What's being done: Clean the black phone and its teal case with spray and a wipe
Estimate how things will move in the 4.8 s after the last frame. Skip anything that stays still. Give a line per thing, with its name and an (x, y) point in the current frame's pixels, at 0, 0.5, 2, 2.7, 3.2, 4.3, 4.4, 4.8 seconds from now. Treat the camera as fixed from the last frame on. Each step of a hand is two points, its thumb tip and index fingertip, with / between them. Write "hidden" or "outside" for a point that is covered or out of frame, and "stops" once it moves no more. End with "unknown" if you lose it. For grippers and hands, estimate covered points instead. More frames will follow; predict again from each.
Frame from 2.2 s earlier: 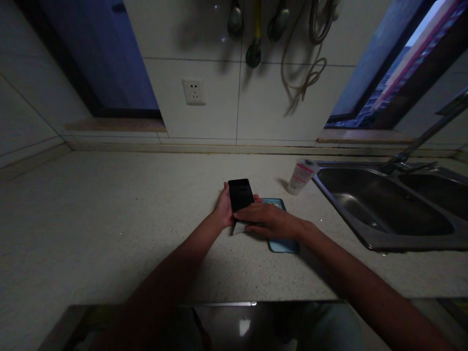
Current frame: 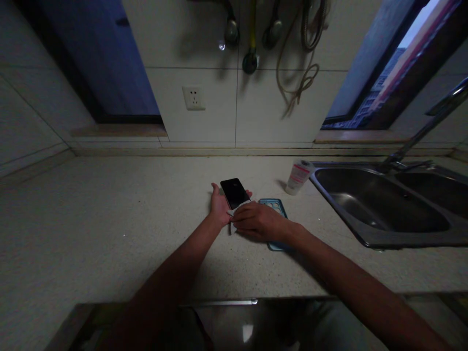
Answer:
black smartphone: (237, 198) (234, 198) (245, 206) (243, 207) (248, 222) (244, 211) stops
white wipe: (235, 214) (251, 212) (268, 203) (272, 207) (271, 184) (272, 192) (284, 186) (304, 205)
left hand: (214, 184)/(241, 184) (213, 184)/(239, 182) (229, 183)/(251, 189) (229, 182)/(251, 189) (244, 189)/(258, 196) (232, 183)/(255, 191) (231, 182)/(253, 190) (237, 184)/(253, 192)
right hand: (237, 231)/(233, 233) (254, 215)/(252, 216) (243, 213)/(242, 202) (257, 197)/(256, 193) (250, 204)/(241, 189) (271, 187)/(264, 185) (280, 182)/(276, 182) (290, 192)/(297, 194)

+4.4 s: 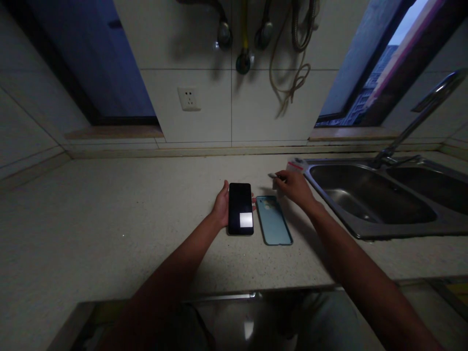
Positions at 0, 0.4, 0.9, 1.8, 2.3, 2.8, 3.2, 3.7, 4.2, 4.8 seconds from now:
black smartphone: (240, 208) (240, 208) (239, 210) (232, 205) (236, 211) (240, 214) (241, 213) (241, 209) (240, 205) (232, 193)
teal phone case: (273, 220) (273, 220) (278, 219) (259, 206) (253, 214) (243, 214) (243, 213) (242, 210) (242, 206) (233, 195)
white wipe: (276, 182) (296, 201) (296, 202) stops
left hand: (227, 181)/(249, 188) (234, 183)/(249, 190) (241, 193)/(239, 191) (233, 185)/(231, 185) (239, 189)/(236, 182) (236, 189)/(230, 183) (228, 180)/(231, 186) (234, 180)/(234, 189) (228, 180)/(230, 187) (210, 181)/(213, 182)
right hand: (275, 180)/(271, 180) (285, 189)/(292, 191) (274, 202)/(279, 208) (263, 185)/(265, 187) (248, 190)/(251, 193) (238, 208)/(239, 194) (238, 213)/(240, 194) (240, 208)/(241, 196) (240, 203)/(240, 201) (238, 214)/(242, 201)

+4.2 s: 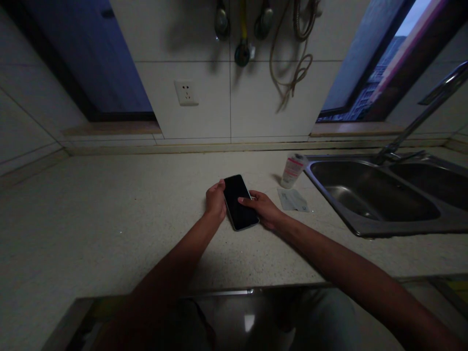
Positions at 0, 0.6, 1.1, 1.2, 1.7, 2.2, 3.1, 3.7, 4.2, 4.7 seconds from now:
black smartphone: (239, 202) (231, 190) (233, 191) (231, 192) (226, 198) (227, 203) (226, 205) (226, 205) (227, 206) (226, 198)
teal phone case: (240, 203) (231, 192) (233, 192) (231, 193) (226, 199) (227, 204) (226, 206) (226, 206) (227, 207) (227, 199)
left hand: (226, 177)/(228, 184) (208, 178)/(211, 179) (216, 177)/(216, 176) (218, 176)/(218, 175) (238, 185)/(209, 171) (239, 196)/(222, 178) (198, 185)/(202, 185) (207, 187)/(211, 188) (239, 195)/(219, 193) (236, 200)/(220, 187)
right hand: (238, 200)/(239, 198) (236, 211)/(240, 197) (237, 205)/(241, 194) (238, 202)/(240, 195) (230, 224)/(230, 213) (240, 200)/(243, 204) (262, 180)/(270, 193) (257, 187)/(266, 198) (248, 196)/(251, 203) (248, 197)/(250, 202)

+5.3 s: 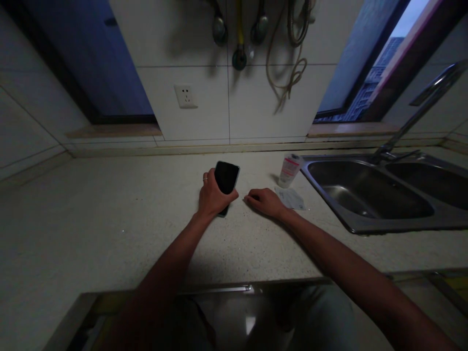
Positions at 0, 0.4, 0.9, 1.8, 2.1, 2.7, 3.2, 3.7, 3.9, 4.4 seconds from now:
black smartphone: (224, 185) (224, 186) (222, 188) (232, 193) (230, 193) (229, 192) (229, 190) (233, 178) (233, 178) (230, 184)
teal phone case: (225, 186) (224, 187) (223, 189) (232, 193) (230, 193) (230, 192) (233, 190) (238, 177) (239, 176) (235, 178)
left hand: (233, 190)/(217, 168) (233, 188)/(215, 168) (234, 180)/(216, 175) (225, 174)/(226, 179) (219, 171)/(222, 181) (215, 169)/(221, 182) (221, 172)/(221, 179) (248, 191)/(224, 173) (247, 192)/(227, 174) (245, 201)/(234, 176)
right hand: (246, 198)/(249, 203) (246, 199)/(249, 203) (241, 198)/(240, 204) (242, 215)/(237, 204) (241, 216)/(235, 205) (237, 214)/(235, 205) (239, 210)/(236, 205) (242, 200)/(238, 191) (241, 201)/(235, 192) (245, 205)/(235, 191)

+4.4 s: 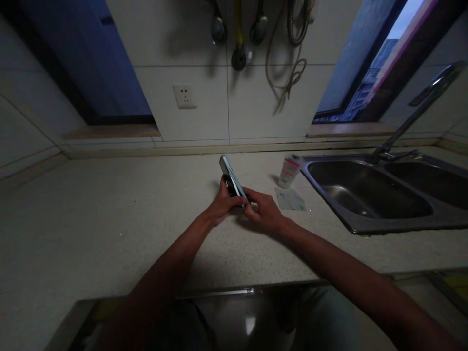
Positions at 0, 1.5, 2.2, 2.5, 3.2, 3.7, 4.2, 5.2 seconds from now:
black smartphone: (230, 185) (235, 198) (219, 185) (218, 188) (217, 190) (220, 186) (213, 196) (213, 196)
teal phone case: (235, 179) (236, 186) (257, 178) (251, 185) (247, 197) (246, 212) stops
white and pink cleaner bottle: (290, 171) (290, 171) (290, 171) (290, 171) (290, 171) (290, 171) (291, 170) (258, 186)
left hand: (246, 202)/(235, 177) (236, 209)/(244, 193) (227, 194)/(214, 188) (227, 198)/(213, 191) (224, 196)/(208, 192) (223, 187)/(207, 179) (246, 196)/(244, 184) (246, 192)/(247, 192)
right hand: (245, 206)/(235, 192) (250, 202)/(238, 189) (263, 183)/(267, 173) (258, 192)/(259, 183) (256, 207)/(252, 191) (264, 178)/(264, 166) (285, 167)/(288, 169) (263, 179)/(259, 181)

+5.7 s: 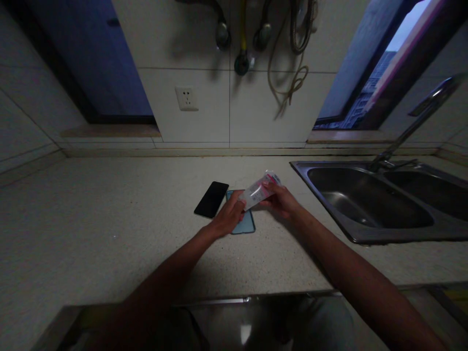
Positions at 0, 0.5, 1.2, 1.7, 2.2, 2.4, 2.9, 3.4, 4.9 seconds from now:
white wipe: (296, 208) (296, 208) (296, 208) (298, 209) (258, 200) (242, 197) (247, 200) (238, 197) (242, 204)
white and pink cleaner bottle: (258, 191) (259, 191) (300, 165) (310, 165) (303, 172) (297, 171) (282, 179) (256, 200) (264, 193)
left hand: (244, 199)/(247, 196) (244, 199)/(245, 189) (256, 205)/(260, 198) (290, 217)/(288, 216) unknown
right hand: (261, 184)/(260, 186) (264, 181)/(261, 183) (310, 166)/(301, 166) (319, 168)/(309, 166) (313, 168)/(305, 169) (306, 165)/(299, 167) (269, 184)/(279, 175) (248, 210)/(251, 196) (253, 201)/(257, 190)

